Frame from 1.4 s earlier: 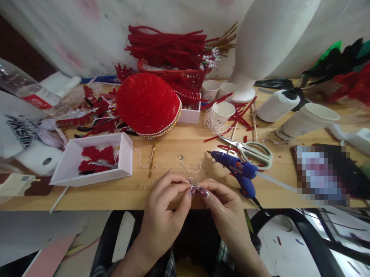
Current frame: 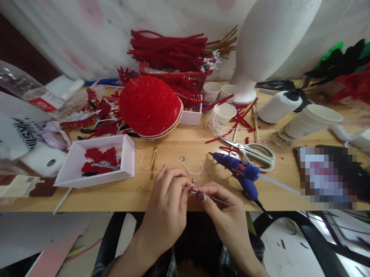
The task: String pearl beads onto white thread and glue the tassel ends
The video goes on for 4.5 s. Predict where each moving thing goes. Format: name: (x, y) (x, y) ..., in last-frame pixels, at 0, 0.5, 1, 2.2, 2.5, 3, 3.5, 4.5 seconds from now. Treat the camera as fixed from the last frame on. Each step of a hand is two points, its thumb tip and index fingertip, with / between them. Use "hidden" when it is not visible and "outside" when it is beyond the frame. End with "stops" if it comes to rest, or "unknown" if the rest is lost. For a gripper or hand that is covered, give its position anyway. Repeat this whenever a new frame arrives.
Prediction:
white beaded string with tassel ends: (195, 188) (194, 188) (188, 194) (186, 193) (190, 193) (183, 190) (180, 190) (178, 192)
left hand: (182, 186)/(191, 189) (185, 188)/(192, 191) (185, 183)/(190, 197) (167, 186)/(167, 186) (185, 190)/(188, 197) (175, 179)/(177, 185) (167, 174)/(168, 180) (164, 168)/(164, 176)
right hand: (198, 193)/(196, 196) (200, 193)/(195, 195) (194, 199)/(191, 205) (199, 191)/(197, 198) (200, 191)/(197, 198) (195, 192)/(186, 194) (193, 193)/(185, 193) (194, 193)/(189, 201)

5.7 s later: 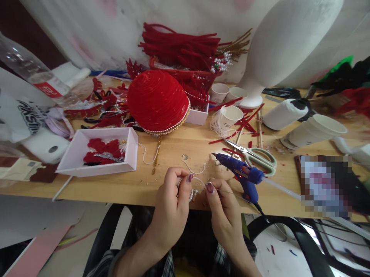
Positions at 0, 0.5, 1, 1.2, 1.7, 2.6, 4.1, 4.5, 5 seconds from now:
white beaded string with tassel ends: (195, 192) (199, 192) (198, 193) (200, 192) (191, 194) (204, 191) (191, 195) (197, 190) (198, 189)
left hand: (187, 176)/(189, 180) (192, 180)/(196, 180) (184, 176)/(187, 177) (179, 172)/(182, 177) (177, 167)/(179, 183) (210, 215)/(219, 220) (152, 143)/(147, 147) (194, 193)/(197, 192) (191, 188)/(191, 191)
right hand: (208, 184)/(204, 200) (206, 186)/(202, 204) (202, 199)/(201, 210) (205, 192)/(201, 207) (201, 193)/(200, 210) (207, 190)/(200, 198) (194, 195)/(189, 215) (197, 186)/(206, 211) (198, 184)/(200, 202)

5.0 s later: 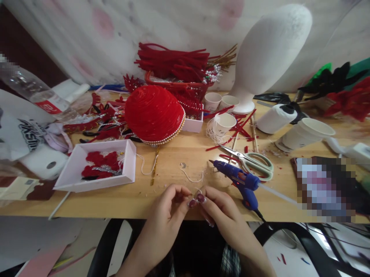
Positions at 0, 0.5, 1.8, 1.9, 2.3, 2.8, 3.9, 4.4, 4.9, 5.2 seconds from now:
left hand: (189, 198)/(190, 200) (186, 198)/(197, 198) (185, 198)/(197, 201) (185, 199)/(196, 202) (185, 198)/(196, 201) (186, 199)/(197, 202) (191, 198)/(199, 194) (193, 197)/(197, 197) (190, 196)/(199, 201) (190, 196)/(194, 203)
right hand: (196, 194)/(199, 213) (197, 191)/(199, 205) (198, 199)/(196, 200) (197, 202)/(193, 197) (199, 201)/(191, 197) (200, 201)/(194, 196) (203, 194)/(197, 201) (203, 193)/(198, 202) (206, 194)/(201, 204) (204, 192)/(198, 201)

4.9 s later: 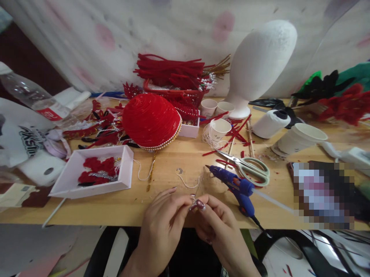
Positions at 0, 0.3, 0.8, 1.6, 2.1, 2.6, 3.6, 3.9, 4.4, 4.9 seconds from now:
left hand: (184, 202)/(193, 208) (185, 202)/(189, 210) (167, 224)/(169, 229) (185, 198)/(189, 204) (181, 195)/(186, 201) (181, 197)/(185, 202) (187, 199)/(193, 199) (187, 200)/(194, 204) (187, 200)/(194, 196) (186, 200)/(193, 202)
right hand: (199, 200)/(195, 210) (198, 199)/(193, 207) (201, 195)/(195, 200) (200, 196)/(191, 200) (192, 200)/(183, 199) (193, 198)/(188, 205) (198, 202)/(188, 196) (198, 204)/(188, 196) (198, 201)/(188, 195) (198, 202)/(188, 199)

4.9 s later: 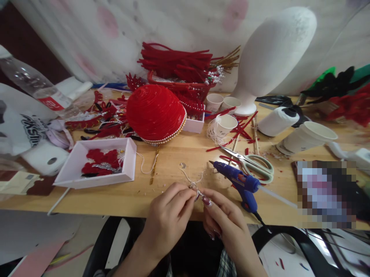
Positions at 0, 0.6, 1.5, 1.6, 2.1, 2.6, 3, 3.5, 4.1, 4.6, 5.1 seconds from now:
white beaded string with tassel ends: (197, 192) (194, 192) (197, 196) (197, 197) (196, 199) (197, 199) (196, 198) (196, 196) (196, 200) (198, 202) (202, 201)
left hand: (190, 194)/(198, 196) (189, 195)/(196, 201) (191, 196)/(198, 203) (190, 197)/(196, 204) (192, 199)/(193, 207) (189, 197)/(193, 204) (190, 202)/(198, 202) (191, 200)/(199, 199) (188, 197)/(195, 202) (192, 202)/(202, 206) (193, 203)/(203, 207)
right hand: (203, 196)/(192, 193) (198, 199)/(188, 194) (201, 198)/(189, 195) (201, 197)/(188, 198) (199, 204)/(187, 208) (201, 204)/(187, 205) (201, 203)/(187, 204) (200, 197)/(187, 204) (197, 203)/(187, 209) (200, 202)/(193, 212) (206, 202)/(192, 208)

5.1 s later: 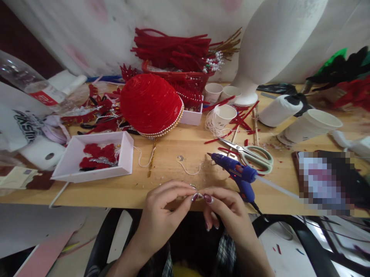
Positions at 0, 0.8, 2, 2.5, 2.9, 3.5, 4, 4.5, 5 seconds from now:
left hand: (189, 194)/(199, 197) (193, 194)/(203, 196) (192, 193)/(203, 196) (201, 199)/(207, 201) (199, 197)/(202, 200) (191, 190)/(195, 196) (186, 191)/(194, 196) (186, 190)/(194, 195) (192, 196)/(197, 196)
right hand: (202, 193)/(188, 200) (202, 190)/(194, 204) (203, 190)/(195, 202) (204, 192)/(203, 208) (204, 196)/(200, 210) (203, 191)/(199, 207) (201, 190)/(192, 199) (203, 192)/(195, 200) (204, 191)/(200, 203)

